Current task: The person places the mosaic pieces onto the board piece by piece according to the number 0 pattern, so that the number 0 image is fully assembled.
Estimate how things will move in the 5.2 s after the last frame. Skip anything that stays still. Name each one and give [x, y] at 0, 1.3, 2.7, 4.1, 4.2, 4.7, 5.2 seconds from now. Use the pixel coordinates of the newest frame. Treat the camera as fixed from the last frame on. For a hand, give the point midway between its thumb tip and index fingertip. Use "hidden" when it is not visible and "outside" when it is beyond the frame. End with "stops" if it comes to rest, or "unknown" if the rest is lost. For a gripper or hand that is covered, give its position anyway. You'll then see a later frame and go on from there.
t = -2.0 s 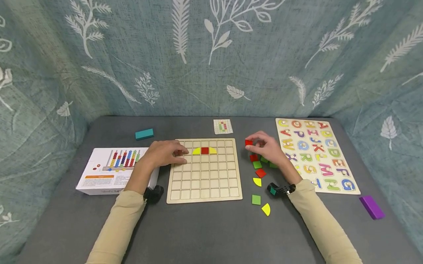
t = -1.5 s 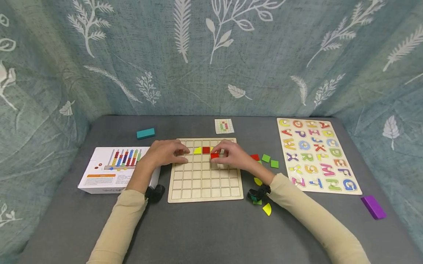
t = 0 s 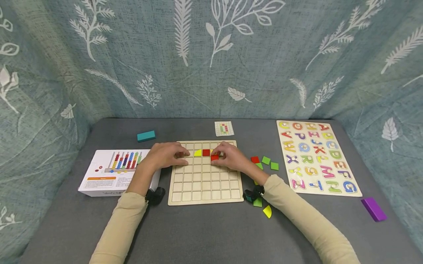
right hand: [203, 159] [203, 160] [251, 141] [251, 167] [251, 167] [252, 169] [252, 172]

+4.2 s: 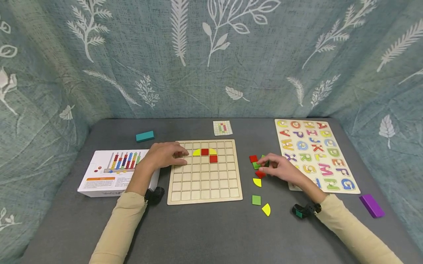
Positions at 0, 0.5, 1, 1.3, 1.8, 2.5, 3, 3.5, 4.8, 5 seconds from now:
right hand: [249, 166] [251, 168] [250, 171] [251, 171] [251, 172] stops

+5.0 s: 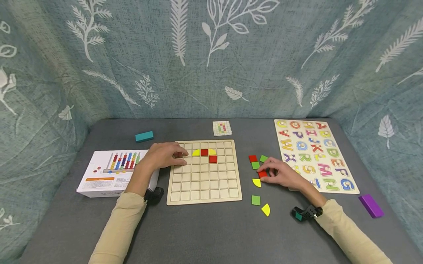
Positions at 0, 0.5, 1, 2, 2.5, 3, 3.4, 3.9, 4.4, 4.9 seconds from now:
red square tile: [262, 174] [262, 172] [263, 172] [223, 166] [214, 165] stops
right hand: [249, 175] [250, 173] [251, 172] [211, 167] [202, 166] [201, 167] [201, 167] [202, 166] [214, 157] [238, 152]

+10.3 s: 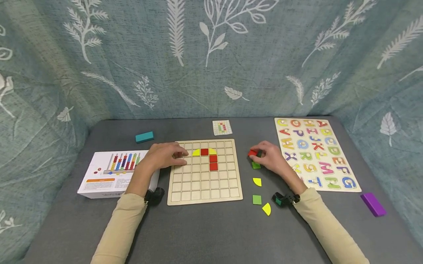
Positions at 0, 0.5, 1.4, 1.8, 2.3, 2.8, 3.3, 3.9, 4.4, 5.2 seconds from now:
red square tile: [252, 153] [216, 171] [214, 174] stops
right hand: [240, 153] [206, 171] [205, 174] [205, 175] [218, 169] [248, 170] [252, 174] [255, 189] [255, 201] [257, 210]

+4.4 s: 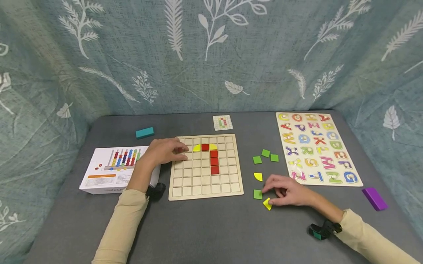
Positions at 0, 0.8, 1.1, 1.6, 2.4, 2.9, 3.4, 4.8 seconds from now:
yellow quarter-circle tile: [268, 204] [269, 205] [268, 205] [267, 202] [268, 200] [268, 200] [269, 198] [239, 191]
right hand: [256, 197] [257, 206] [257, 205] [256, 201] [255, 200] [255, 200] [255, 198] [227, 191]

